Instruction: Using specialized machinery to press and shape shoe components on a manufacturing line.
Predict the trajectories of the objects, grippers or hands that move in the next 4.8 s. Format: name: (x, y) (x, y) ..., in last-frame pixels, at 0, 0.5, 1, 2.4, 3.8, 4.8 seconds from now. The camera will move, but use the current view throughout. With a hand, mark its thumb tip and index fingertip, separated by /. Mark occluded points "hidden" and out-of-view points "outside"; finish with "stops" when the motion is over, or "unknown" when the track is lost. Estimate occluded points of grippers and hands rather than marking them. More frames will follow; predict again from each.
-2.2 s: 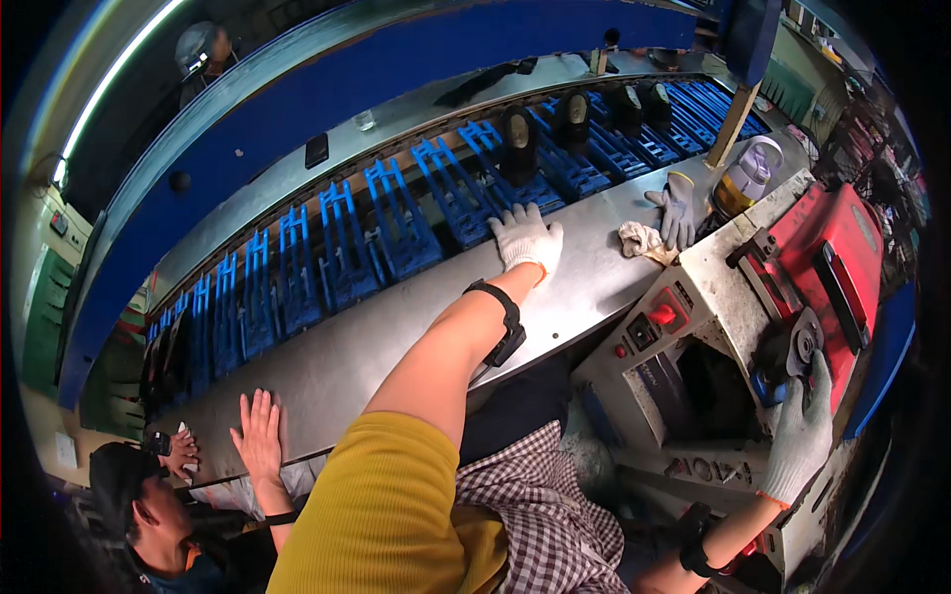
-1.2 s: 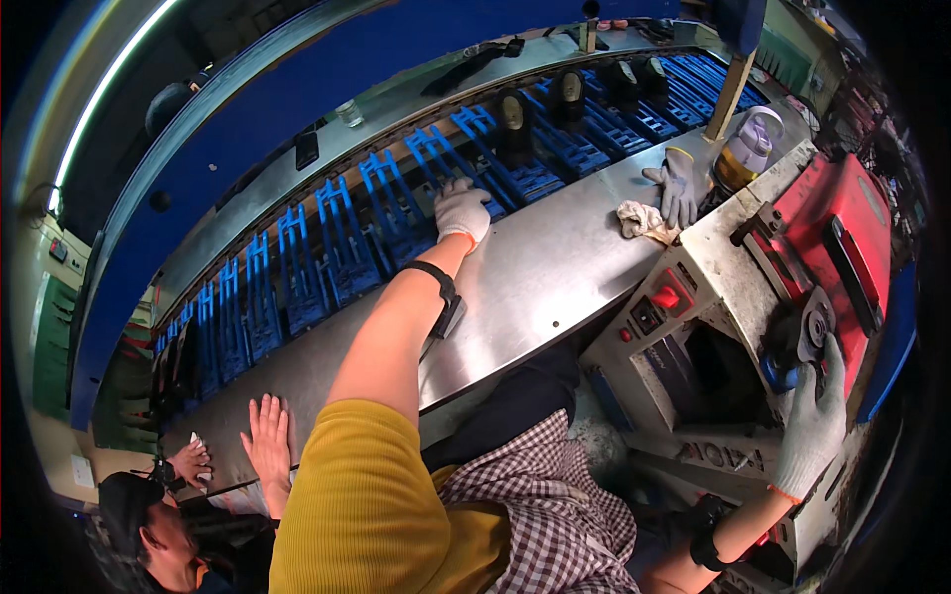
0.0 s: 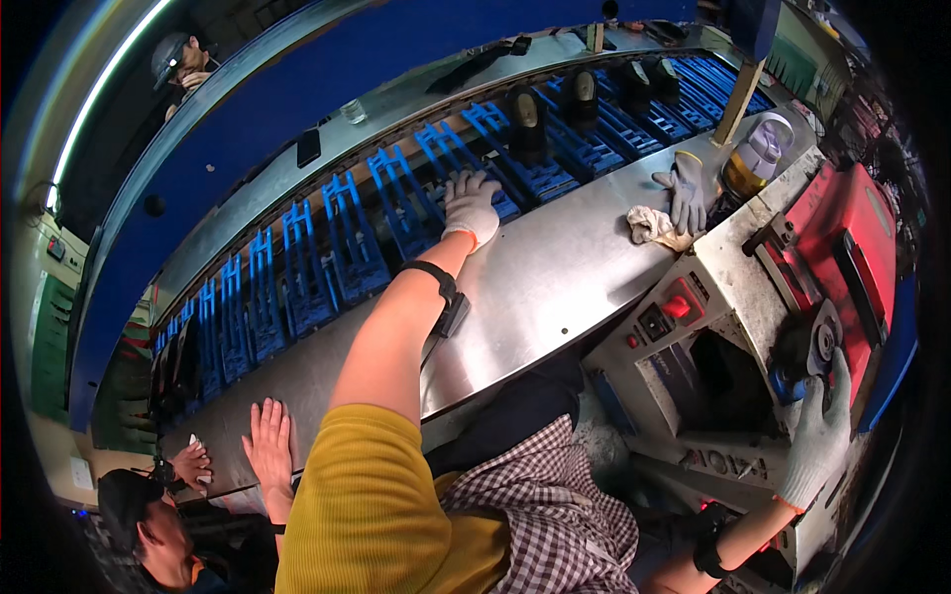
left hand: (486, 206)/(500, 193) (489, 209)/(502, 195) (494, 209)/(509, 199) (496, 206)/(512, 195) (337, 196)/(338, 186) unknown

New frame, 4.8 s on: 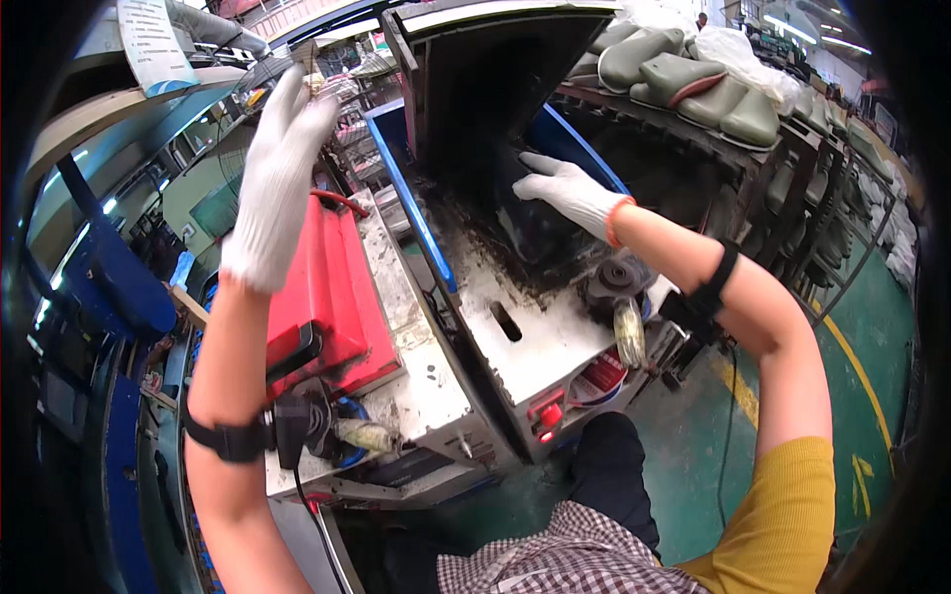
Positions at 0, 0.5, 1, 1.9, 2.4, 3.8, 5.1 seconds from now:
red press lid with black handle: (498, 67) (495, 75) (541, 148) (505, 184) stops
metal cam latch with taped handle: (620, 279) (620, 279) (620, 279) (605, 277) (593, 301) stops
left hand: (328, 103)/(295, 75) outside/(408, 13) (493, 165)/(473, 129) (491, 296)/(455, 261) (345, 348)/(327, 357) (331, 321)/(340, 349) (329, 318)/(337, 343)
right hand: (516, 186)/(519, 160) (512, 232)/(510, 194) (579, 357)/(562, 326) (612, 293)/(596, 275) (355, 421)/(318, 385) stops

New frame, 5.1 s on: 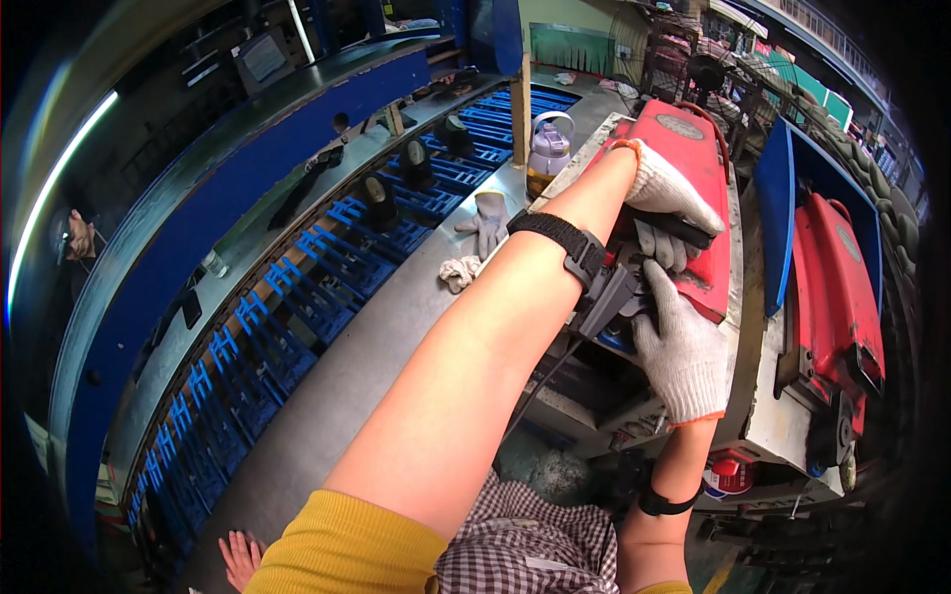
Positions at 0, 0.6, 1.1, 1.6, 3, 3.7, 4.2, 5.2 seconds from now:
red press lid with black handle: (679, 171) (679, 171) (679, 171) (679, 171) (679, 171) (679, 171) (679, 171) (717, 60)
metal cam latch with taped handle: (635, 287) (635, 287) (635, 287) (635, 287) (635, 287) (635, 287) (640, 286) (582, 288)
left hand: (721, 233)/(692, 252) (720, 234)/(692, 252) (719, 234)/(695, 254) (717, 240)/(697, 254) (723, 234)/(700, 249) (718, 230)/(695, 250) (717, 234)/(691, 256) (717, 149)/(704, 80)
right hand: (648, 316)/(654, 267) (648, 317)/(654, 266) (648, 317)/(654, 266) (648, 317)/(654, 267) (649, 317)/(654, 268) (649, 318)/(655, 269) (600, 335)/(609, 297) (660, 204)/(669, 176)

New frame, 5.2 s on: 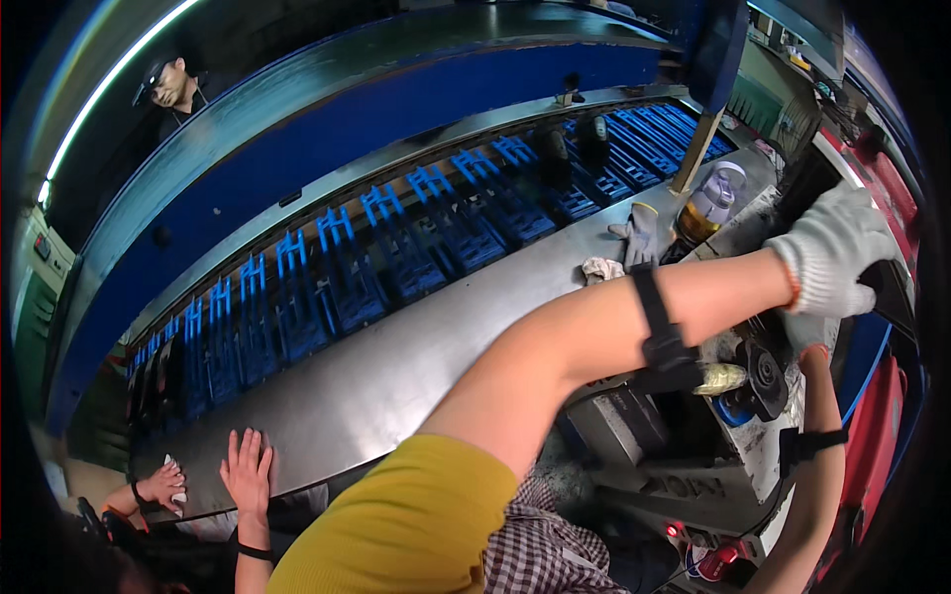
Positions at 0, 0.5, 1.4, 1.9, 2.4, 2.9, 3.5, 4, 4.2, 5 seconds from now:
red press lid with black handle: (880, 200) (840, 213) (840, 213) (840, 213) (840, 213) (840, 213) (864, 216) (830, 238) (799, 286) (803, 277)
black shoe with olive sole: hidden (743, 265) (504, 156) (527, 164) stops
black shoe with olive sole: hidden hidden (316, 243) (319, 240) (334, 250) (717, 266) (787, 292) (814, 312) hidden hidden
left hand: (869, 302)/(883, 240) (715, 253)/(742, 261) (517, 163)/(482, 163) (320, 203)/(289, 248) (324, 228)/(333, 227) (662, 222)/(699, 229) (889, 172)/(884, 123) (895, 267)/(873, 232) (854, 338)/(820, 317) (832, 309)/(818, 309)
right hand: (783, 295)/(798, 273) (798, 341)/(809, 278) (783, 454)/(804, 433) (796, 433)/(820, 417) (789, 440)/(818, 421) (758, 275)/(733, 254) (773, 258)/(788, 267) (755, 456)/(733, 417) (686, 424)/(657, 390) (819, 564)/(828, 554)

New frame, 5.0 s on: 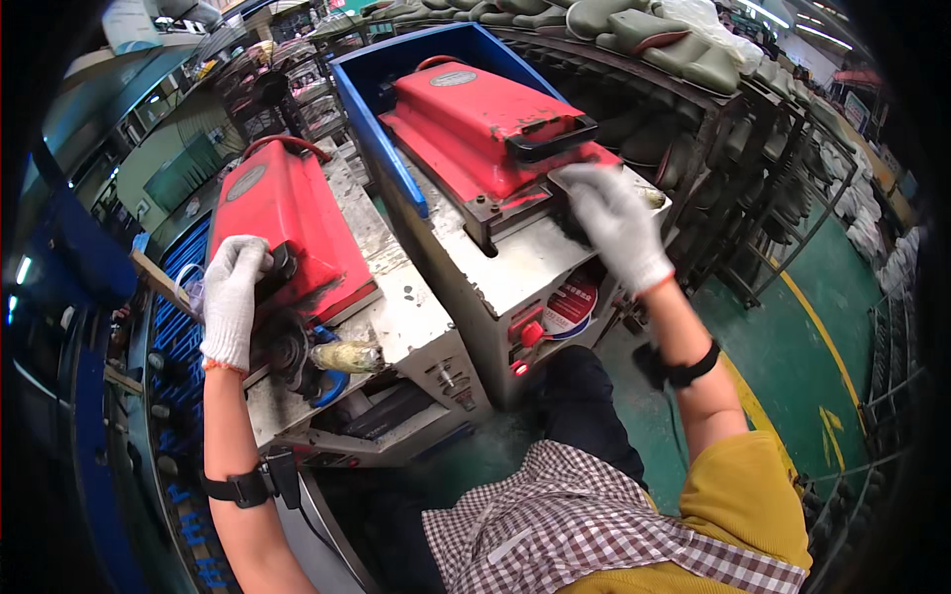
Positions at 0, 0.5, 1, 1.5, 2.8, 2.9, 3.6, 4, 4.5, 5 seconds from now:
red press lid with black handle: (490, 126) (500, 117) (502, 3) (353, 104) stops
black shoe with olive sole: hidden hidden (477, 129) (474, 173) (166, 531) stops
left hand: (258, 237)/(266, 246) (491, 202)/(497, 152) (463, 3)/outside (425, 211)/(395, 200) (213, 485)/(195, 499) (250, 489)/(220, 493) (262, 495)/(225, 509) (257, 503)/(224, 502) (256, 512)/(256, 517) (252, 511)/(240, 514)
right hand: (577, 194)/(568, 179) (605, 226)/(596, 221) (491, 172)/(492, 126) (562, 142)/(524, 153) (351, 320)/(331, 295) (344, 330)/(319, 301) (339, 341)/(313, 306) (338, 342)/(310, 308) (338, 333)/(312, 302) (341, 335)/(315, 304)

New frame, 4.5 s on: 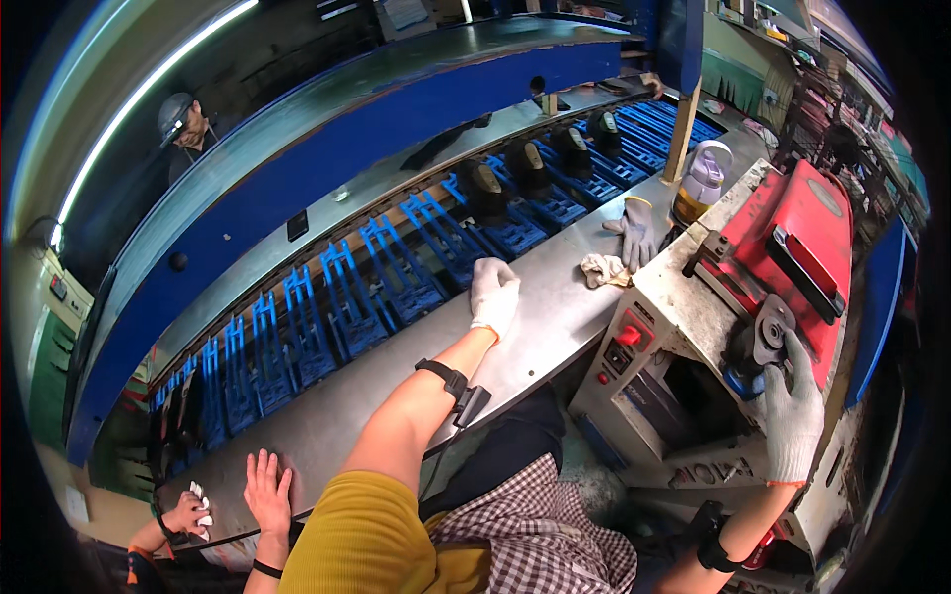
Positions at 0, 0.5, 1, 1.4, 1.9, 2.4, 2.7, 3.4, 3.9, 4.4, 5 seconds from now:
left hand: (515, 276)/(510, 277) (517, 273)/(508, 259) (517, 271)/(500, 274) (503, 268)/(503, 257) (499, 264)/(489, 272) (503, 264)/(492, 265) (502, 270)/(493, 273) (496, 262)/(501, 276) (502, 268)/(502, 268) (505, 270)/(504, 265) (523, 281)/(510, 260)

